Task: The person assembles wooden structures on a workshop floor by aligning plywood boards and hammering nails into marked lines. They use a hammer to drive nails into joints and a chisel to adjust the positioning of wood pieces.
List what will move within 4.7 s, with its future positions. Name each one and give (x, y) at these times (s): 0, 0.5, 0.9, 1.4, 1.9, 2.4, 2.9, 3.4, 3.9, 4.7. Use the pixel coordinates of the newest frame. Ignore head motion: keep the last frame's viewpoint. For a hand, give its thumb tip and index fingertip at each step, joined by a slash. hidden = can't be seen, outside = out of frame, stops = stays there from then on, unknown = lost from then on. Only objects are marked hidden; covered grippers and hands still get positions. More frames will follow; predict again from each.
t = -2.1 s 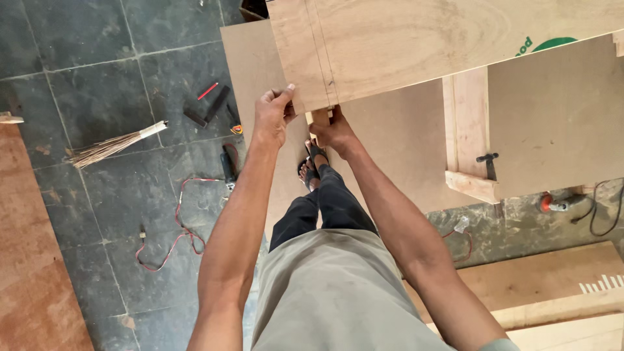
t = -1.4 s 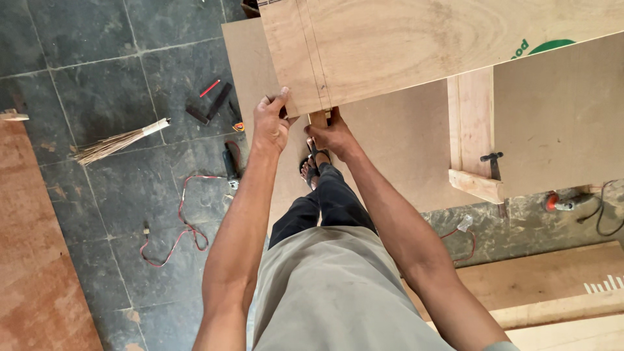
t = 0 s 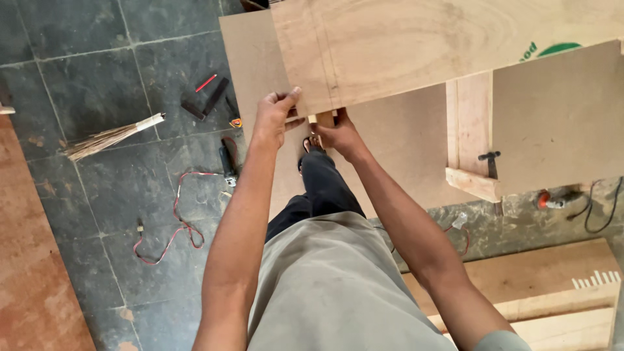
long plywood board with printed stripe: (449, 41) outside outside outside outside outside outside outside (435, 14) (384, 21)
plywood support panel with wooden batten: (324, 119) (316, 116) (316, 116) outside outside outside outside outside outside (320, 134)
left hand: (297, 90)/(295, 97) (281, 28)/(279, 45) outside outside outside outside outside outside outside outside
right hand: (310, 124)/(328, 94) (342, 94)/(336, 106) outside outside outside outside outside outside (417, 109)/(421, 115) (337, 139)/(339, 140)

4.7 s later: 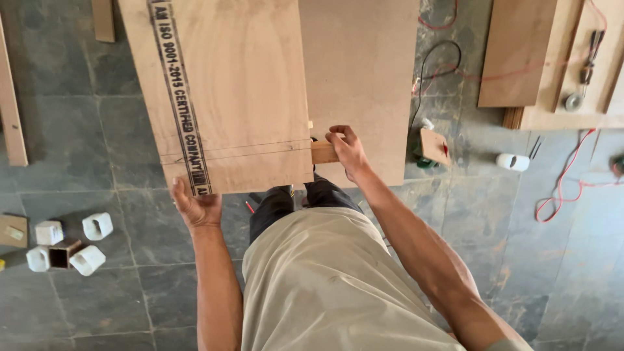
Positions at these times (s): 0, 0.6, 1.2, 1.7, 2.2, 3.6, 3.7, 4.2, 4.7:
long plywood board with printed stripe: (224, 78) (219, 86) (223, 80) (253, 130) (250, 137) (245, 128) (241, 117) (170, 60) (170, 60)
plywood support panel with wooden batten: (324, 151) (321, 150) (316, 147) (301, 137) stops
left hand: (176, 177)/(182, 157) (176, 180)/(180, 161) (198, 180)/(206, 173) (289, 172)/(288, 170) (286, 169)/(287, 167) (287, 171)/(281, 168) (289, 172)/(281, 169) (377, 130)/(370, 132) outside/(394, 19)
right hand: (331, 134)/(331, 129) (328, 137)/(331, 130) (325, 130)/(328, 126) (347, 184)/(360, 179) (314, 196)/(319, 190) (357, 175)/(364, 169) (370, 159)/(372, 157) (438, 116)/(437, 120) (427, 12)/(423, 17)

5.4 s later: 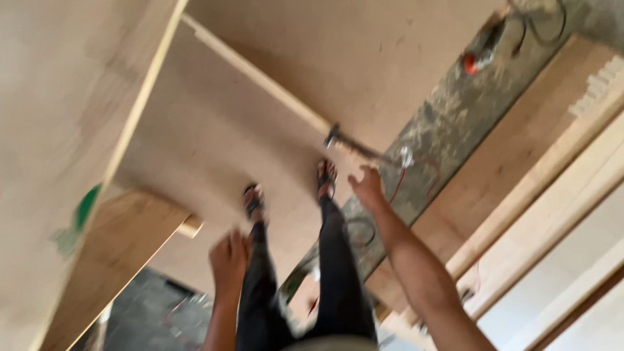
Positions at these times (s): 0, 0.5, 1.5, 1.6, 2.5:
ball-peen hammer: (359, 148) (352, 143) outside outside (187, 317)
long plywood board with printed stripe: (63, 117) (63, 117) (63, 117) (63, 117) outside
left hand: (236, 231)/(247, 249) (280, 264)/(281, 261) outside outside outside
right hand: (348, 175)/(360, 165) (346, 147)/(354, 134) outside outside (197, 340)/(203, 319)

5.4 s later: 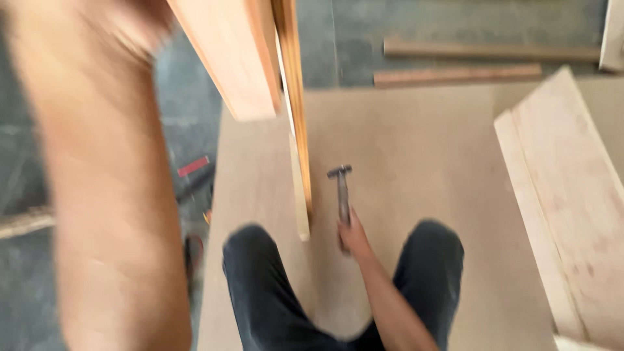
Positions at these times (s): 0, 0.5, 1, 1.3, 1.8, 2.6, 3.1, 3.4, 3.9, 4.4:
ball-peen hammer: (343, 203) (345, 163) (436, 250) (447, 232) hidden hidden hidden hidden hidden hidden
right hand: (339, 219)/(345, 203) (351, 200)/(356, 196) (401, 271)/(423, 254) outside/(360, 285) (369, 179)/(396, 154) (361, 276)/(400, 240) (395, 172)/(412, 160) outside/(394, 293) (431, 339)/(475, 256) unknown

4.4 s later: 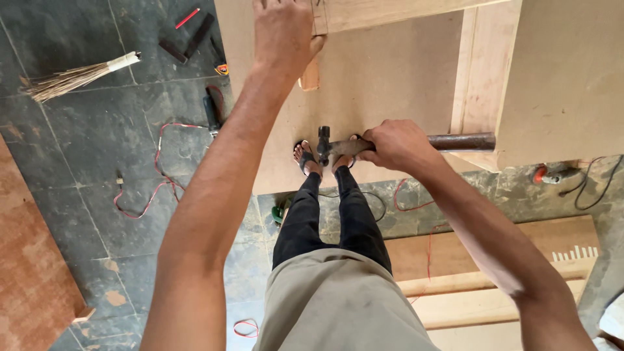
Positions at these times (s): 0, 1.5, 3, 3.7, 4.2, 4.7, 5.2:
ball-peen hammer: (400, 144) (397, 151) outside stops
long plywood board with printed stripe: (390, 9) (323, 24) outside outside outside outside outside
plywood support panel with wooden batten: (310, 74) (310, 74) outside outside outside outside outside
left hand: (322, 41)/(302, 9) (292, 20)/(288, 15) outside outside outside outside outside
right hand: (359, 159)/(370, 148) (376, 164)/(396, 128) outside outside outside outside outside

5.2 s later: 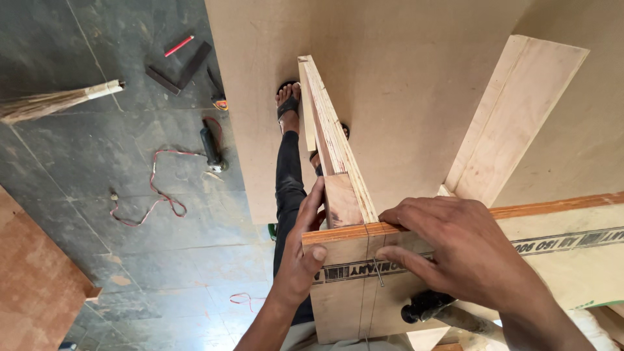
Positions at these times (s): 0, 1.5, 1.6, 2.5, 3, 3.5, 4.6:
ball-peen hammer: (458, 318) (460, 318) (459, 314) (541, 220) (482, 178) (487, 187) (527, 271)
long plywood board with printed stripe: (507, 268) (571, 323) (566, 321) (518, 309) (477, 298) (479, 299) (582, 331)
plywood support panel with wooden batten: (333, 151) outside outside outside (332, 145) (331, 144) (331, 164)
left hand: (320, 246)/(320, 181) (330, 249)/(337, 190) (330, 249)/(336, 189) (336, 245)/(334, 192) (338, 254)/(334, 194) (337, 255)/(334, 196) (330, 239)/(335, 193)
right hand: (382, 256)/(386, 217) (443, 335)/(475, 323) (444, 332)/(468, 321) (525, 243)/(545, 183) (448, 194)/(418, 140) (465, 202)/(422, 169) outside/(515, 320)

